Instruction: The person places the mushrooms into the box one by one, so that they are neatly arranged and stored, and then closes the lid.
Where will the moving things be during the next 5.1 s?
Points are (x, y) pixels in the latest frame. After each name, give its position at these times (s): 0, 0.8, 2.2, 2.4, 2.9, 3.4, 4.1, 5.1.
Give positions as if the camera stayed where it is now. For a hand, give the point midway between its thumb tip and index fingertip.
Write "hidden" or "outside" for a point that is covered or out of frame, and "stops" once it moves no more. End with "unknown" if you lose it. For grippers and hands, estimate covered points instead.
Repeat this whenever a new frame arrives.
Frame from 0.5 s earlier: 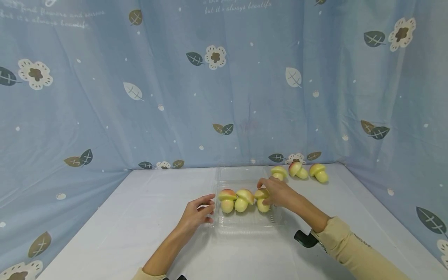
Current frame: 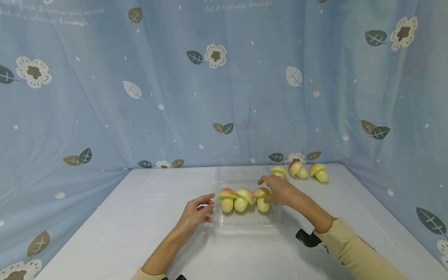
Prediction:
right hand: (261, 195) (280, 181) (322, 170) (320, 169) (316, 171) stops

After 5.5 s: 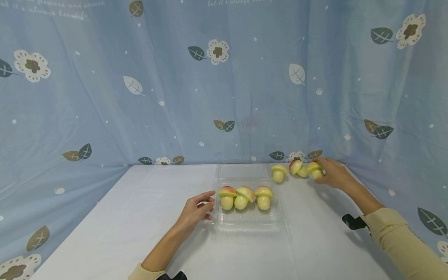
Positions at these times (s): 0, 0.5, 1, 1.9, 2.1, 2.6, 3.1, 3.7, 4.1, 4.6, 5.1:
yellow toy mushroom with reddish cap: (315, 170) (308, 169) (303, 171) (292, 173) (288, 173) (279, 176) (267, 178) (252, 184) (243, 192) (232, 201) (226, 205)
right hand: (314, 171) (308, 171) (303, 172) (289, 175) (286, 176) (276, 178) (264, 181) (248, 188) (239, 196) (227, 204) (222, 208)

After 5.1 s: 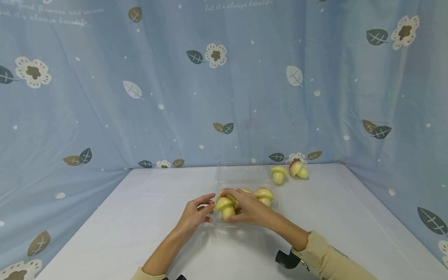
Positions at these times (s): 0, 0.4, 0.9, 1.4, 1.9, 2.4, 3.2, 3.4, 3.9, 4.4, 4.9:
yellow toy mushroom with reddish cap: (226, 207) (225, 210) (226, 213) (227, 215) stops
right hand: (222, 210) (221, 212) (222, 212) (223, 212) (224, 214) (228, 210) (257, 189) (266, 184) (280, 180) (281, 174) (278, 172)

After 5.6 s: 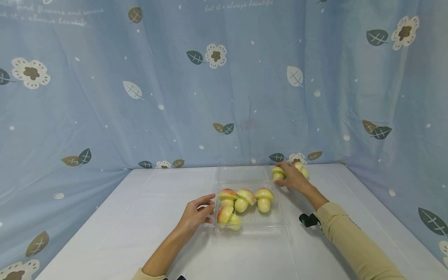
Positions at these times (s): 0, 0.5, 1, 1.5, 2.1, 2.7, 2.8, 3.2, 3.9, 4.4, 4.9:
yellow toy mushroom with reddish cap: (279, 174) (279, 176) (281, 178) (283, 175) (282, 171) (273, 177) (271, 179) (262, 192) (252, 207) (246, 212) (246, 215)
right hand: (276, 174) (276, 176) (278, 179) (281, 175) (279, 173) (270, 178) (268, 181) (259, 195) (248, 209) (245, 212) (246, 214)

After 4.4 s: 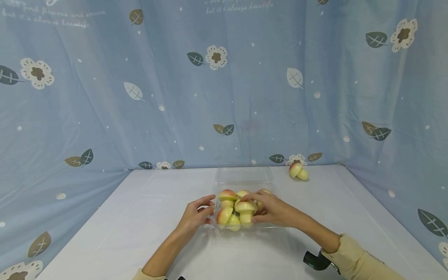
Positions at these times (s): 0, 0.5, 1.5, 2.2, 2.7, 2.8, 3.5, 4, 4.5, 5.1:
right hand: (245, 213) (246, 215) (249, 215) (252, 213) (258, 204) (260, 201) (287, 187) (298, 182) (301, 174) (297, 171)

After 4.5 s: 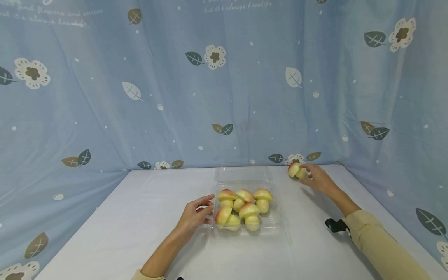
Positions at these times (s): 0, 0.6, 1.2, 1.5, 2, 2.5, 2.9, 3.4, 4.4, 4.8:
yellow toy mushroom with reddish cap: (297, 170) (295, 170) (294, 170) (294, 171) (296, 171) (296, 171) (296, 169) (294, 169) (286, 176) (282, 180)
right hand: (300, 174) (296, 170) (296, 171) (297, 171) (298, 172) (297, 172) (295, 170) (294, 170) (282, 178) (279, 182)

